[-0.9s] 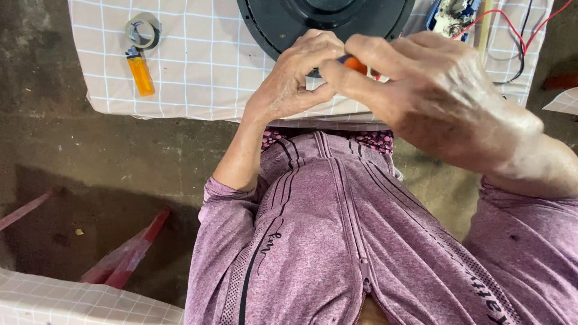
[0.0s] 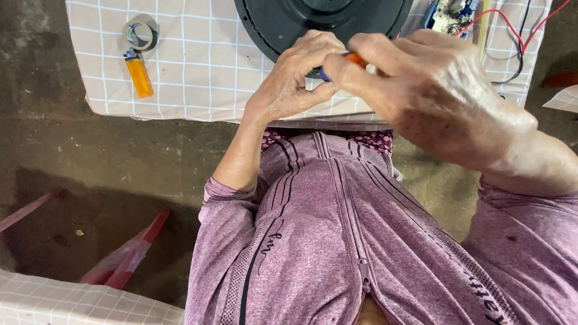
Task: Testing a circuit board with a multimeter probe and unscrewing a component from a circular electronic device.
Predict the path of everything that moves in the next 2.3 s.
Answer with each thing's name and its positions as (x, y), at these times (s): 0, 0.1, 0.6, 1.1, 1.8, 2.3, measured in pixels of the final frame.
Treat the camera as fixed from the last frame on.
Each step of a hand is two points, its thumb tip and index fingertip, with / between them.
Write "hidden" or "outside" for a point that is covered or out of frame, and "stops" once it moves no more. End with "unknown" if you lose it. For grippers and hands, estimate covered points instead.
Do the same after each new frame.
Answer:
blue and orange screwdriver: (341, 65) (335, 70) (362, 58) (430, 36) (393, 53) (378, 57)
left hand: (338, 82)/(345, 57) (344, 79)/(343, 66) (354, 78)/(359, 43) (288, 76)/(294, 72) (298, 89)/(296, 78) (299, 88)/(298, 80)
right hand: (373, 47)/(337, 56) (323, 85)/(361, 61) (351, 86)/(406, 57) (497, 19)/outside (428, 56)/(428, 22) (398, 56)/(403, 26)

